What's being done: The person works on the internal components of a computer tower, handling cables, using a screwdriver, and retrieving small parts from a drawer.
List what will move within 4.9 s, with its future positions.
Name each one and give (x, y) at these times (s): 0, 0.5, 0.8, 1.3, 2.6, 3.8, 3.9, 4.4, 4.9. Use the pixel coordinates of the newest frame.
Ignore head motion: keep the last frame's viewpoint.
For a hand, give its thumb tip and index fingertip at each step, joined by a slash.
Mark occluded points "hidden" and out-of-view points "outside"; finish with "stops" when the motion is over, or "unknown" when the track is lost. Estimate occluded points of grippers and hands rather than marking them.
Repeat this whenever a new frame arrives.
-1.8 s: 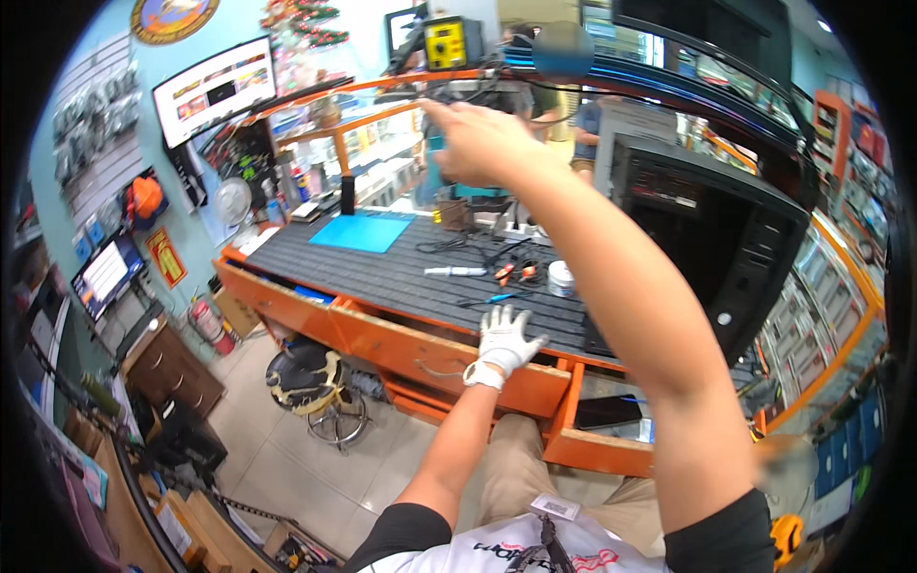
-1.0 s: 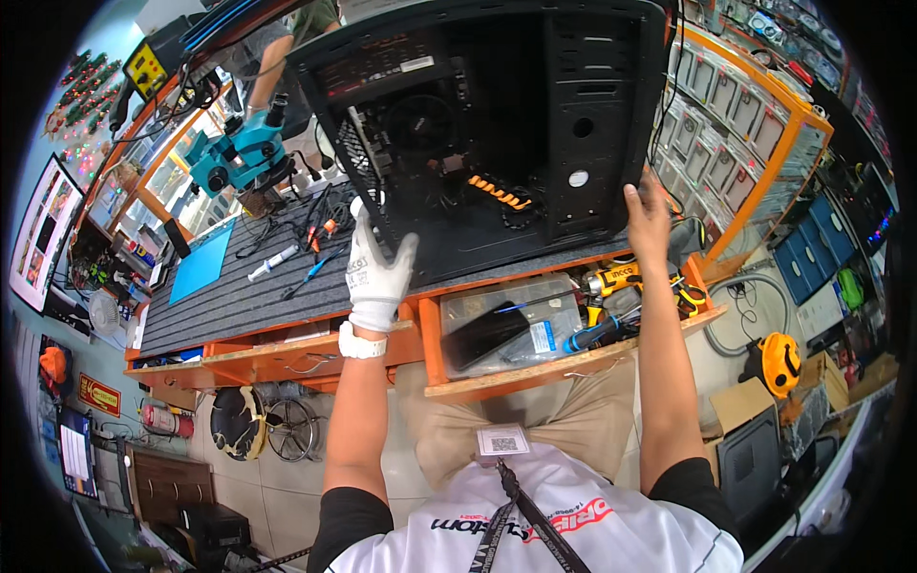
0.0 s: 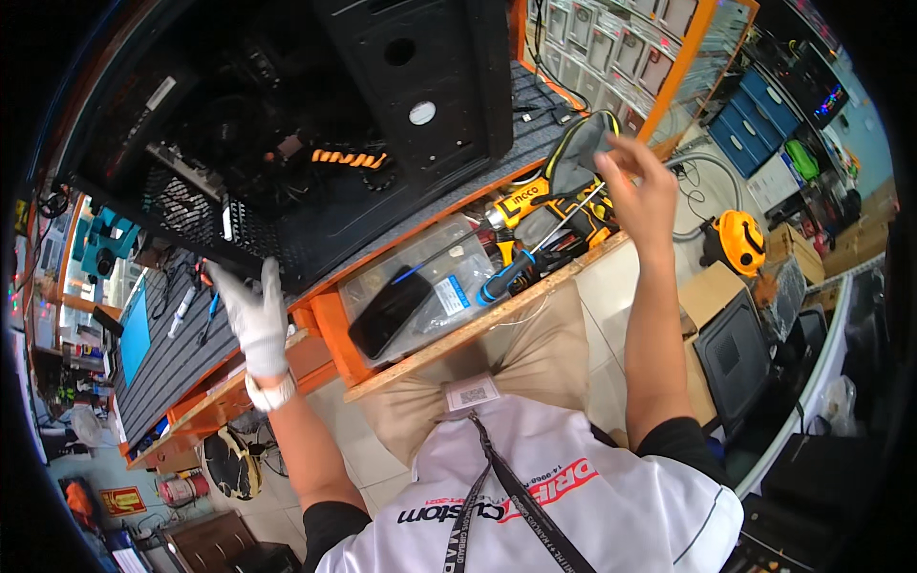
gray fabric pouch: (579, 150) (579, 150) (586, 151) (521, 77) stops
orange tool drawer: (484, 294) (481, 286) (495, 270) (520, 247) (506, 211) stops
orange cable drawer: hidden hidden hidden hidden (512, 300) (535, 279) (535, 279) (537, 274) (538, 267)
small clear plastic bag: hidden hidden hidden hidden hidden (592, 269) (589, 278) (550, 237) (594, 235)
flat black data cable: hidden hidden hidden hidden hidden (598, 278) (595, 285) (543, 237) (588, 236)
left hand: (265, 267)/(218, 256) (423, 367)/(385, 344) (482, 367)/(473, 348) (520, 316)/(528, 309) (487, 243)/(474, 206) (570, 270)/(557, 254) (576, 250)/(572, 244) (528, 229)/(535, 220) (548, 218)/(568, 216)
right hand: (593, 165)/(606, 146) (622, 216)/(669, 184) (610, 112)/(622, 102) (649, 201)/(672, 174) (552, 308)/(526, 312) (605, 283)/(600, 287) (602, 291)/(595, 294) (515, 309)/(539, 299) (496, 267)/(522, 260)

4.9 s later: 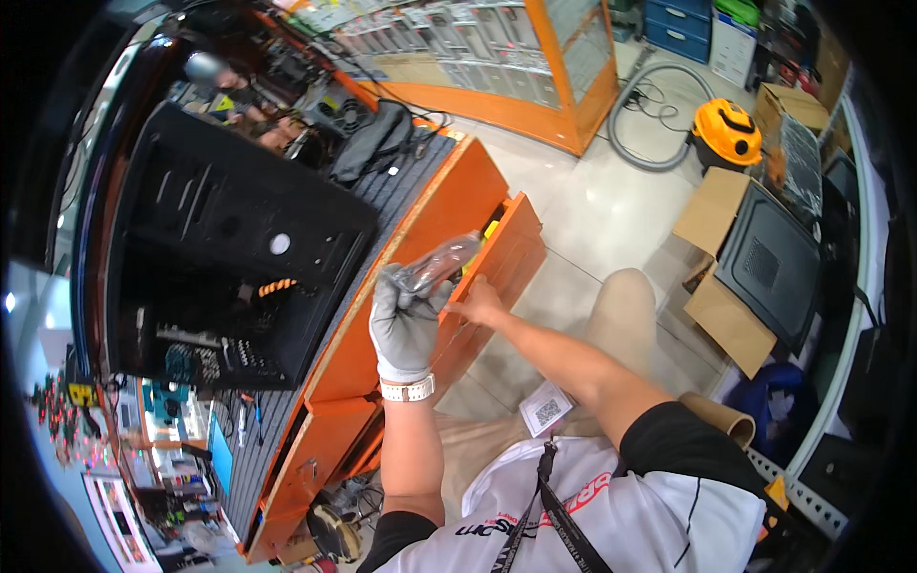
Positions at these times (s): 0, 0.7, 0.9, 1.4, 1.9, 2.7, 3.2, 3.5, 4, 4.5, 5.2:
orange cable drawer: (490, 286) (467, 300) stops
small clear plastic bag: (441, 262) (468, 295) (488, 285) (536, 254) outside outside (437, 210) (410, 339) (368, 405) (359, 441) (268, 476)
flat black data cable: (436, 266) (471, 299) (492, 287) (541, 251) outside outside (451, 209) (410, 341) (378, 404) (357, 446) (270, 478)
left hand: (384, 276)/(402, 263) (430, 302)/(439, 298) (453, 293)/(460, 294) (514, 238)/(515, 246) (503, 343)/(500, 347) (505, 326)/(503, 321) (402, 274)/(405, 255) (371, 348)/(372, 334) (364, 421)/(362, 418) (324, 462)/(323, 455) (310, 466)/(305, 453)
right hand: (455, 303)/(482, 284) (494, 288)/(493, 290) (520, 282)/(519, 285) (558, 247)/(561, 252) outside outside (464, 206)/(479, 211) (412, 337)/(420, 334) (364, 409)/(368, 409) (369, 420)/(367, 413) (242, 461)/(239, 459)

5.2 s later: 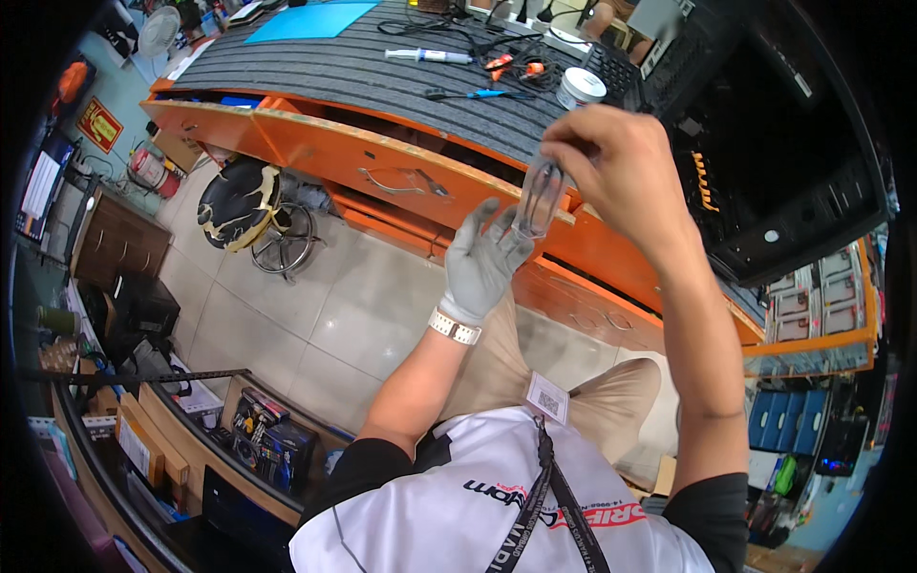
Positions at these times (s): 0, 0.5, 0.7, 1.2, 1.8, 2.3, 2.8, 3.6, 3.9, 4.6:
small clear plastic bag: (539, 198) (469, 76) (462, 59) (442, 74) (458, 66) (472, 67) (551, 34) (552, 47) stops
flat black data cable: (537, 205) (460, 83) (452, 64) (421, 81) (432, 67) (440, 71) (424, 50) (567, 322) (627, 355) (629, 357)
left hand: (471, 215)/(493, 205) (419, 110)/(433, 101) (428, 78)/(429, 71) (426, 78)/(413, 69) (401, 70)/(405, 66) (439, 76)/(436, 75) (371, 70)/(393, 74) (549, 312)/(538, 303) (604, 357)/(605, 346) (609, 352)/(595, 348)
right hand: (564, 139)/(561, 129) (498, 14)/(502, 13) (482, 17)/(485, 18) (462, 61)/(458, 54) (504, 59)/(501, 54) (512, 59)/(512, 51) (569, 40)/(589, 28) (591, 345)/(604, 350) (656, 369)/(662, 374) (638, 386)/(639, 385)

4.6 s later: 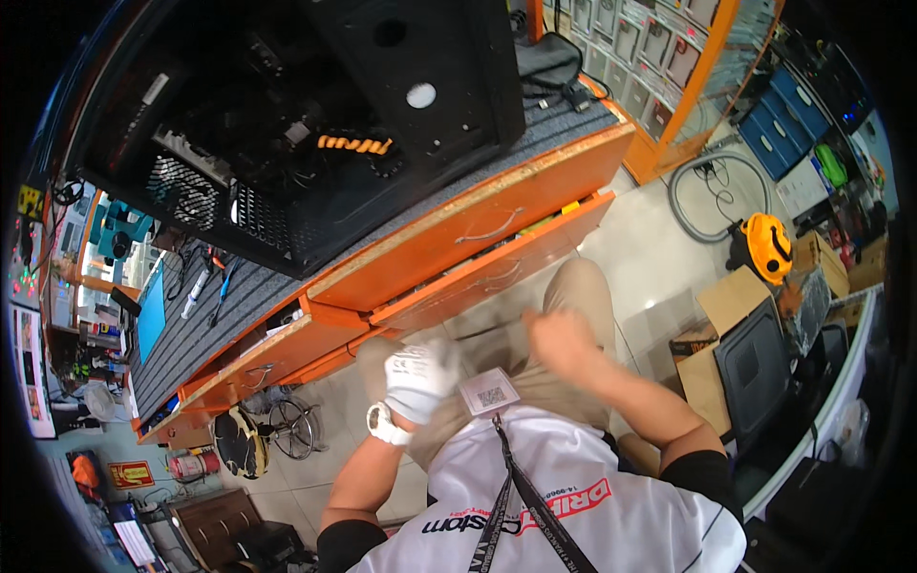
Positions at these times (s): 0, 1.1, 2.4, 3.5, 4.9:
orange tool drawer: (480, 218) (480, 272) (495, 265) stops
flat black data cable: (490, 329) (494, 319) (609, 269) (495, 379) (439, 369)
long blue-handled screwdriver: hidden (511, 204) (592, 296) (482, 361) (335, 366)
left hand: (460, 350)/(448, 356) (395, 390)/(393, 383) (552, 327)/(563, 293) (452, 392)/(455, 363) (417, 388)/(400, 366)
right hand: (529, 340)/(533, 336) (524, 321)/(525, 308) (624, 287)/(613, 283) (500, 370)/(491, 359) (446, 354)/(439, 345)

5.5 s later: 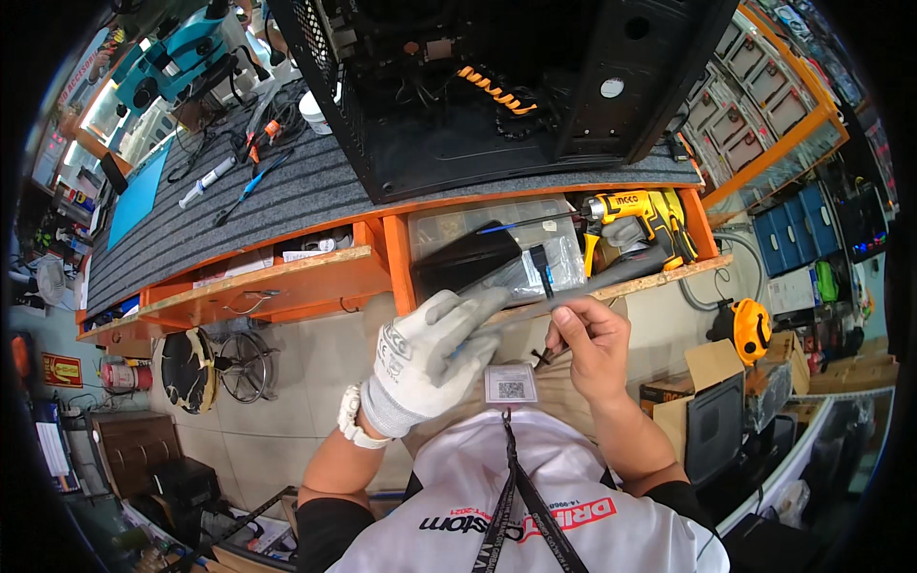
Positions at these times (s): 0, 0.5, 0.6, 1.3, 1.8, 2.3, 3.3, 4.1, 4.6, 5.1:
flat black data cable: (547, 354) (572, 341) (581, 375) (586, 341) (623, 368) (696, 386) (670, 372) (631, 319) (596, 278) (583, 332)
long blue-handled screwdriver: (509, 318) (486, 284) (486, 329) (600, 285) (563, 269) (688, 388) (628, 454) (567, 363) (541, 361) (525, 327)
left hand: (481, 340)/(495, 291) (475, 301)/(498, 272) (490, 340)/(511, 317) (567, 336)/(567, 295) (551, 294)/(551, 275) (606, 408)/(666, 381) (586, 446)/(625, 433) (525, 388)/(585, 348) (498, 368)/(528, 347) (506, 342)/(549, 315)
right hand: (561, 313)/(553, 302) (590, 344)/(588, 330) (612, 355)/(610, 339) (582, 332)/(569, 314) (661, 453)/(626, 458) (700, 331)/(654, 325) (726, 296)/(719, 284) (653, 329)/(644, 321) (648, 177)/(656, 164) (654, 384)/(688, 367)

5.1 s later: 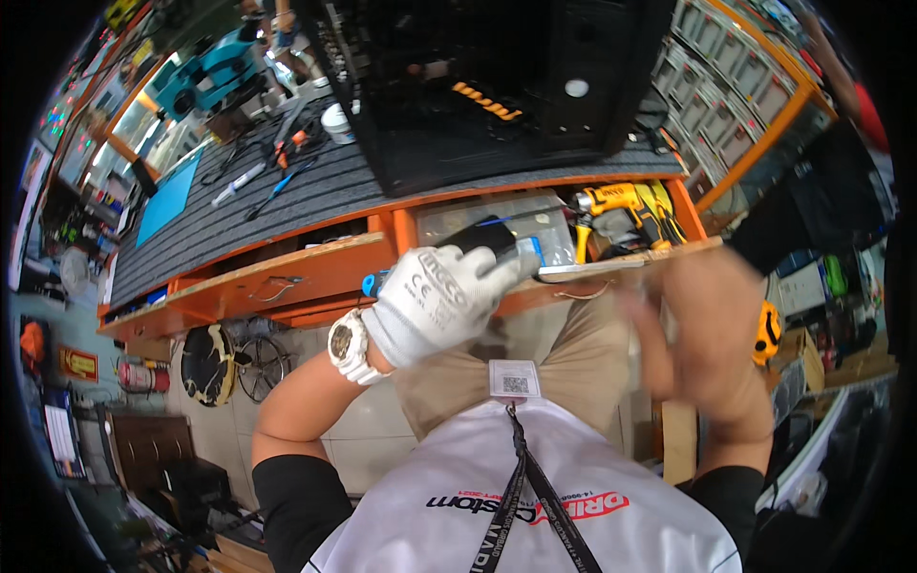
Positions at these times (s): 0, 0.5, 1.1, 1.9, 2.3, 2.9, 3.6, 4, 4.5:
flat black data cable: (551, 268) (544, 312) (531, 301) (526, 275) (534, 278) (507, 289) (513, 277) (489, 276) (482, 223)
long blue-handled screwdriver: (509, 274) (505, 258) (466, 291) (492, 244) (496, 274) (456, 271) (472, 275) (473, 278) (471, 261)
left hand: (494, 288)/(528, 263) (470, 282)/(518, 243) (457, 306)/(506, 269) (469, 275)/(497, 234) (483, 296)/(509, 266) (453, 295)/(487, 251) (460, 301)/(493, 263) (460, 309)/(507, 278) (441, 298)/(474, 286)
right hand: (612, 302)/(639, 282) (583, 357)/(589, 343) (551, 340)/(576, 330) (553, 319)/(572, 317) (596, 301)/(598, 287) (527, 323)/(551, 316) (529, 300)/(545, 291) (527, 260)/(542, 288) (530, 285)/(559, 248)

